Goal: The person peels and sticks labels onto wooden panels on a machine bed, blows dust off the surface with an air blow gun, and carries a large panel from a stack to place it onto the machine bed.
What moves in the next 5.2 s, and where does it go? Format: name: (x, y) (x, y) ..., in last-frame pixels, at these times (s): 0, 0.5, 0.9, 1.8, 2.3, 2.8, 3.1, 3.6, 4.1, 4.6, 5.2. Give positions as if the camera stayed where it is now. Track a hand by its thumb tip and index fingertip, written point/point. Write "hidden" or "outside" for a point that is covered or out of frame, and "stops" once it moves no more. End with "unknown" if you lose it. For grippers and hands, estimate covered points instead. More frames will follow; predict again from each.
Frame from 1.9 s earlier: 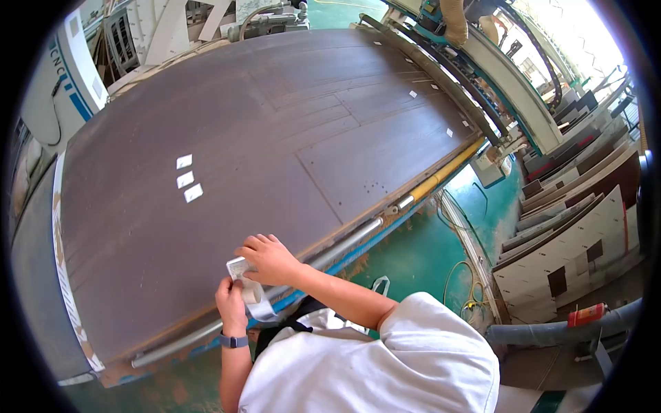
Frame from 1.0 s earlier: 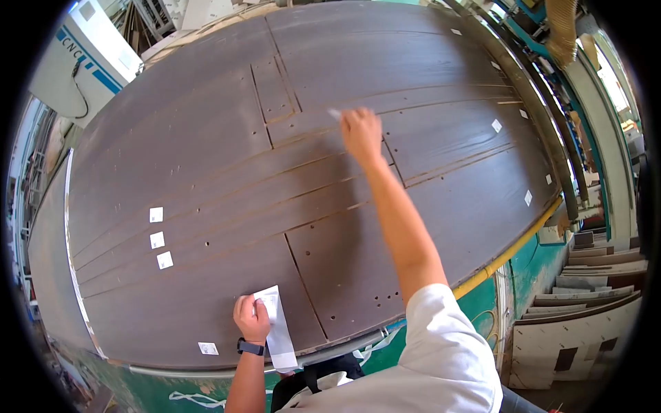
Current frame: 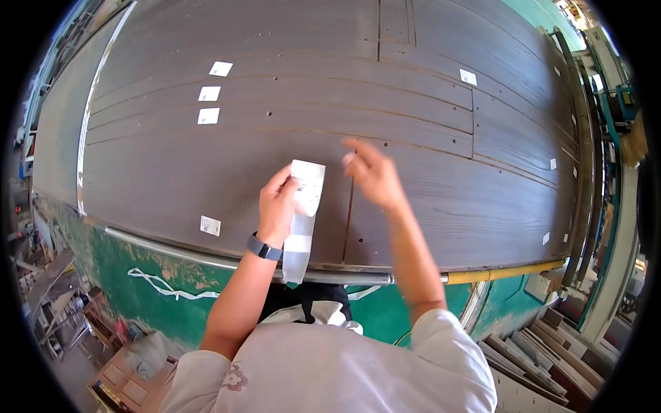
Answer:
long white label backing strip: (304, 204) (305, 220) (292, 196) (285, 183) (288, 213) (234, 215) (223, 216) (183, 251) (186, 312) (200, 342) (216, 394)
small white label: hidden (315, 181) (343, 102) (392, 13) stops
small white label: hidden hidden hidden hidden (288, 175) (298, 29) (304, 32) stops
left hand: (297, 181)/(297, 166) (299, 206)/(304, 199) (283, 172)/(287, 160) (278, 163)/(278, 154) (287, 195)/(293, 186) (218, 207)/(217, 198) (214, 209)/(211, 200) (174, 250)/(173, 242) (186, 316)/(182, 310) (200, 345)/(195, 339) (213, 389)/(201, 378)
right hand: (351, 155)/(351, 139) (314, 190)/(317, 173) (357, 90)/(352, 94) (325, 115)/(331, 100) (301, 186)/(297, 169) (310, 33)/(315, 37) (272, 68)/(287, 51) (238, 273)/(226, 257) (248, 271)/(237, 252) (252, 279)/(240, 260) (219, 412)/(199, 383)

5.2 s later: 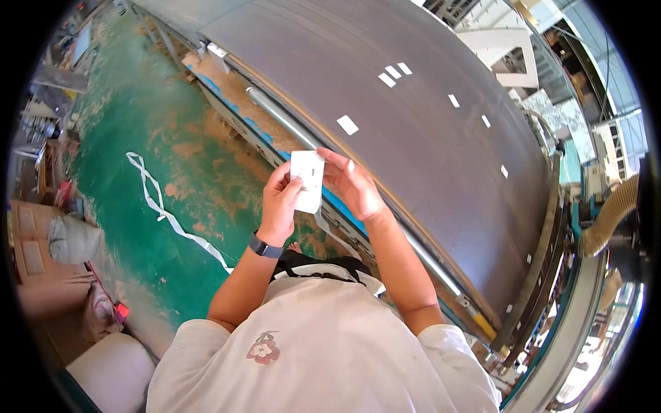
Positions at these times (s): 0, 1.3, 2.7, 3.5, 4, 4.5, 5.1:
long white label backing strip: (307, 182) (429, 131) (472, 195) (499, 264) (504, 286) (507, 309) (466, 350)
small white label: hidden (494, 96) (490, 80) stops
left hand: (299, 182)/(301, 163) (425, 124)/(425, 122) (470, 193)/(471, 186) (496, 254)/(497, 252) (505, 281)/(507, 275) (476, 318)/(471, 318) (432, 363)/(442, 344)
right hand: (350, 165)/(320, 152) (499, 99)/(502, 99) (500, 204)/(485, 191) (511, 262)/(510, 255) (515, 280)/(504, 275) (539, 294)/(535, 288) (489, 342)/(487, 337)

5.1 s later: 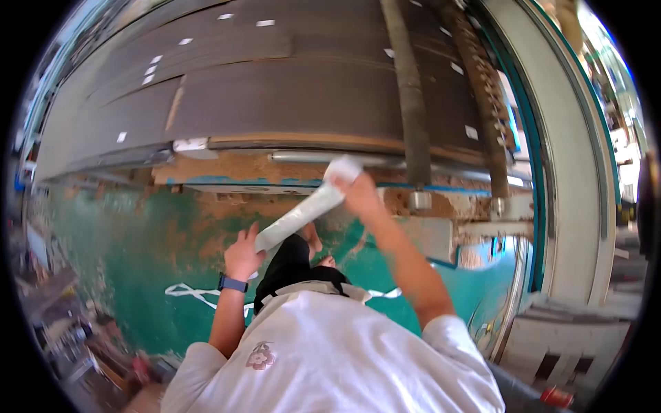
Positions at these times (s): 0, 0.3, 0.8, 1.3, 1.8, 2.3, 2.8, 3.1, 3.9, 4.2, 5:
long white label backing strip: (305, 212) (279, 230) (212, 176) (249, 114) (274, 75) (211, 90) (157, 143) (138, 133) (185, 86) (186, 86) (127, 219)
small white label: hidden hidden hidden hidden hidden (230, 35) (151, 81) (160, 66) outside outside (136, 49)
left hand: (267, 251)/(258, 222) (273, 241)/(271, 233) (209, 198)/(211, 200) (244, 113)/(251, 109) (265, 73)/(270, 71) (200, 94)/(206, 88) (150, 148)/(155, 140) (132, 137)/(138, 128) (181, 85)/(184, 81) (181, 85)/(183, 81) (124, 229)/(123, 225)
right hand: (333, 179)/(333, 176) (275, 217)/(272, 219) (219, 126)/(218, 138) (255, 85)/(258, 85) (275, 57)/(278, 60) (257, 41)/(256, 43) (186, 75)/(186, 78) (197, 73)/(196, 75) outside outside (138, 225)/(137, 219)

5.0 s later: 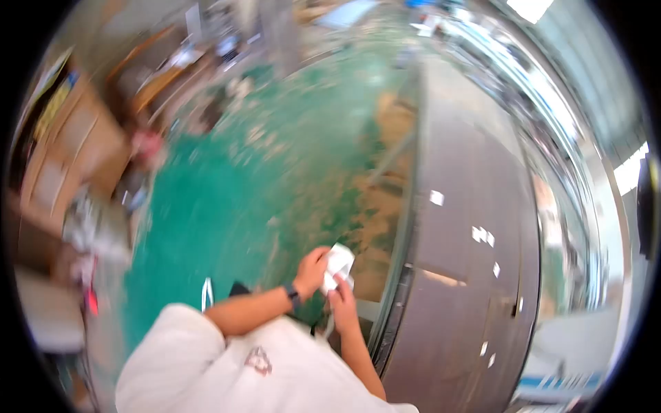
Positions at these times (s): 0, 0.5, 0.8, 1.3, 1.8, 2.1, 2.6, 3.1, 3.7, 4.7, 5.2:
long white label backing strip: (339, 266) (259, 210) (257, 160) (189, 105) (197, 110) (160, 88) (200, 359) stops
left hand: (328, 259)/(333, 252) (221, 217)/(226, 215) (152, 266)/(154, 268) (151, 261)/(151, 263) (94, 182)/(95, 183) (96, 185)/(97, 188) (125, 205)/(129, 212) (121, 270)/(127, 274) (91, 352)/(96, 356) unknown
right hand: (327, 292)/(334, 277) (258, 215)/(264, 210) (255, 155)/(261, 154) (189, 108)/(193, 104) (196, 109)/(201, 105) (161, 75)/(161, 73) (98, 138)/(99, 140) (67, 218)/(67, 222) (61, 289)/(63, 289) (77, 374)/(77, 370) unknown

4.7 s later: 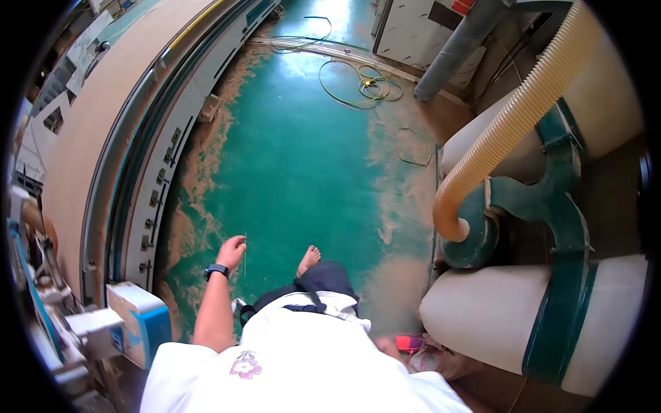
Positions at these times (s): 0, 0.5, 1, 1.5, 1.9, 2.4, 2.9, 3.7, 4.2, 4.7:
yellow air blow gun with hose: (369, 83) (369, 83) (369, 83) (369, 83) (369, 83) (369, 83) (392, 66) (362, 40) (355, 36) (349, 39)
left hand: (242, 247)/(243, 240) (213, 215)/(214, 214) (295, 47)/(295, 47) (298, 53)/(296, 56) (314, 41)/(312, 44) (310, 82)/(308, 85) (319, 66)/(318, 68) (303, 46)/(300, 49) (340, 90)/(338, 93) (299, 68)/(295, 71)
right hand: (373, 337)/(375, 337) (357, 108)/(358, 107) (371, 144)/(374, 150) (389, 38)/(389, 40) (376, 50)/(376, 51) (371, 76)/(371, 77) (393, 69)/(395, 68) (362, 36)/(367, 42) (355, 33)/(360, 38) (350, 39)/(358, 41)

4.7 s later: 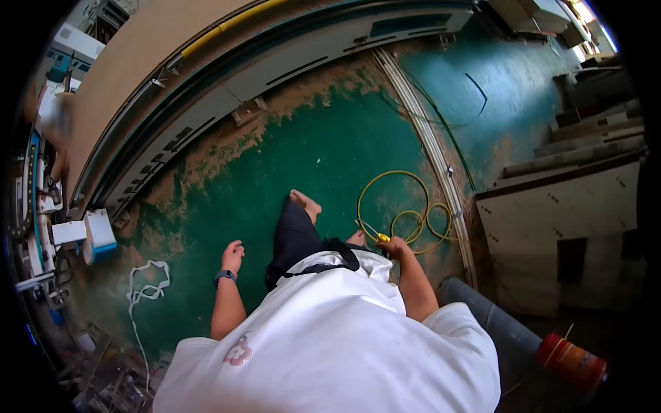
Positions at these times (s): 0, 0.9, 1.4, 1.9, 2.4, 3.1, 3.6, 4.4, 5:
yellow air blow gun with hose: (382, 239) (398, 240) (379, 153) (301, 139) (299, 129) (388, 140) (360, 105) outside outside
left hand: (241, 249)/(241, 243) (195, 189)/(197, 183) (233, 257)/(233, 257) (258, 248)/(253, 248) (306, 271)/(305, 273) (214, 204)/(214, 202) (205, 118)/(207, 119) (203, 13)/(192, 15) (202, 12)/(192, 14)
right hand: (375, 245)/(386, 252) (388, 234)/(385, 241) (352, 151)/(359, 156) (304, 148)/(318, 140) (296, 137)/(307, 129) (381, 151)/(392, 157) (352, 109)/(357, 119) outside outside

